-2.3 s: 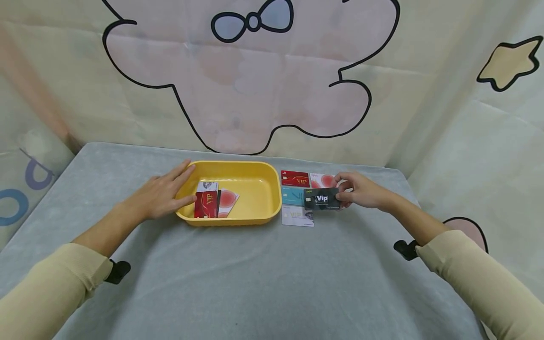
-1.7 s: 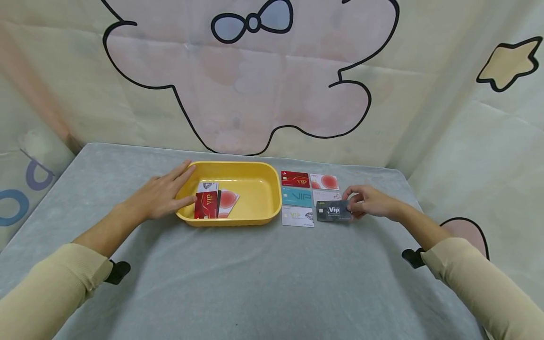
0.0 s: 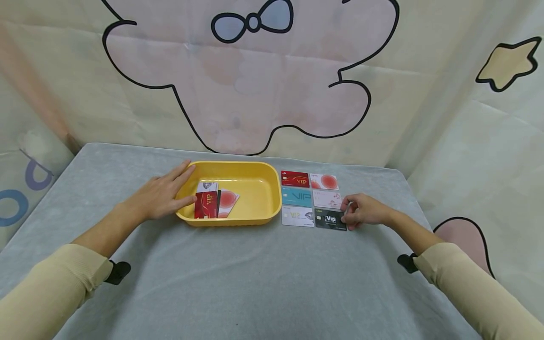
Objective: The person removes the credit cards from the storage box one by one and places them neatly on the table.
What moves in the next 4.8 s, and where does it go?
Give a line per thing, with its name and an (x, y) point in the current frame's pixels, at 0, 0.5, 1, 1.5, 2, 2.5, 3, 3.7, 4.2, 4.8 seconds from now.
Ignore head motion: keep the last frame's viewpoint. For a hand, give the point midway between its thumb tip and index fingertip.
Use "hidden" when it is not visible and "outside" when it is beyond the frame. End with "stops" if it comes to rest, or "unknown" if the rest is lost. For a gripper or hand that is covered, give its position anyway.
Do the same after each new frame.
right hand: (348, 218) (342, 203) (297, 182) (264, 176) (241, 179) (218, 189) (207, 185) (197, 185) (200, 192) (201, 193)

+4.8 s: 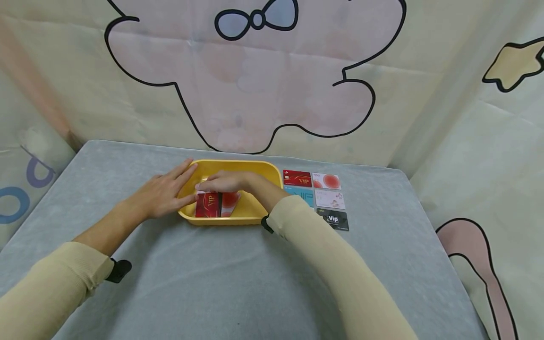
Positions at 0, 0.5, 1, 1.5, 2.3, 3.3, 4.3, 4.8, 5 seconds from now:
red VIP card: (207, 205) (209, 206) (209, 206) (210, 205) (210, 204) (213, 202) (245, 196) (257, 192) (267, 195)
right hand: (203, 192) (203, 188) (201, 185) (201, 183) (197, 180) (215, 193) (247, 185) (266, 182) (275, 185)

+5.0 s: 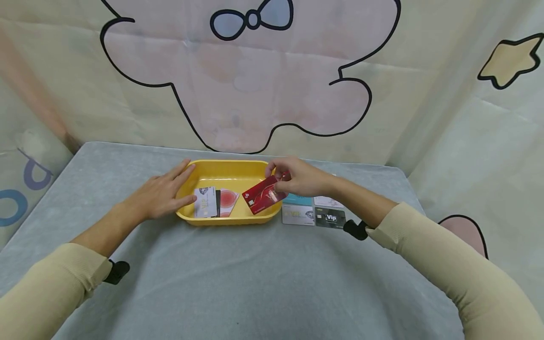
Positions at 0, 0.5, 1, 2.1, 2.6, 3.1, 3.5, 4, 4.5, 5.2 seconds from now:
red VIP card: (264, 195) (283, 202) (298, 218) (301, 236) (301, 239) (299, 238) (295, 237) stops
right hand: (272, 185) (293, 192) (306, 209) (313, 229) (313, 233) (314, 233) (314, 218) (291, 177) (256, 174) (231, 186)

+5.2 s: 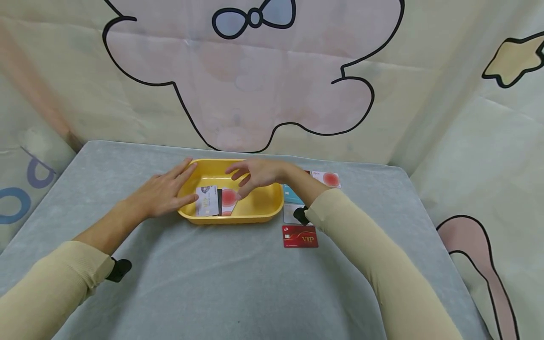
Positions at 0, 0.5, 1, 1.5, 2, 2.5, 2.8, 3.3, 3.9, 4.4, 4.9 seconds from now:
white card with diamond print: (207, 201) (207, 201) (207, 201) (207, 201) (207, 201) (204, 203) (205, 203) (206, 203) (209, 200) (215, 200) (225, 198)
right hand: (233, 185) (223, 186) (217, 185) (210, 185) (208, 187) (207, 192) (207, 193) (207, 192) (215, 189) (220, 192) (233, 189)

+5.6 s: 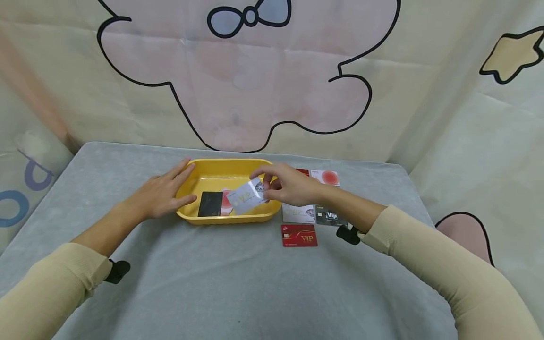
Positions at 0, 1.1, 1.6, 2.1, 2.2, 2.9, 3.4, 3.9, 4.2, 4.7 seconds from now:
white card with diamond print: (247, 195) (297, 203) (312, 219) (328, 229) (331, 230) (339, 236) (340, 237) (340, 237) (339, 237) (329, 239)
right hand: (259, 189) (307, 197) (323, 213) (341, 222) (345, 225) (350, 232) (352, 235) (350, 234) (351, 233) (345, 207)

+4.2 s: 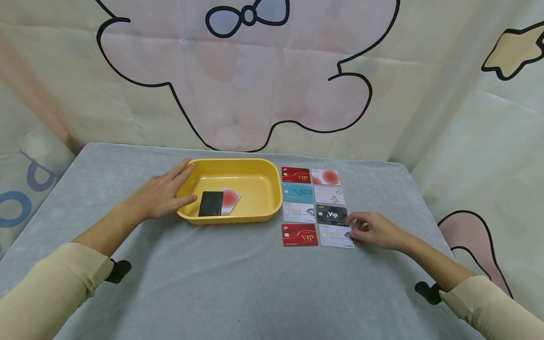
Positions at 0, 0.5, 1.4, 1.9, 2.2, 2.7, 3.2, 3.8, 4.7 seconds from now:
white card with diamond print: (337, 236) (326, 239) (326, 239) (326, 239) (326, 239) (326, 239) hidden hidden hidden
right hand: (352, 233) (346, 207) (279, 175) (256, 180) (247, 180) (230, 185) (222, 189) (217, 189) (212, 192)

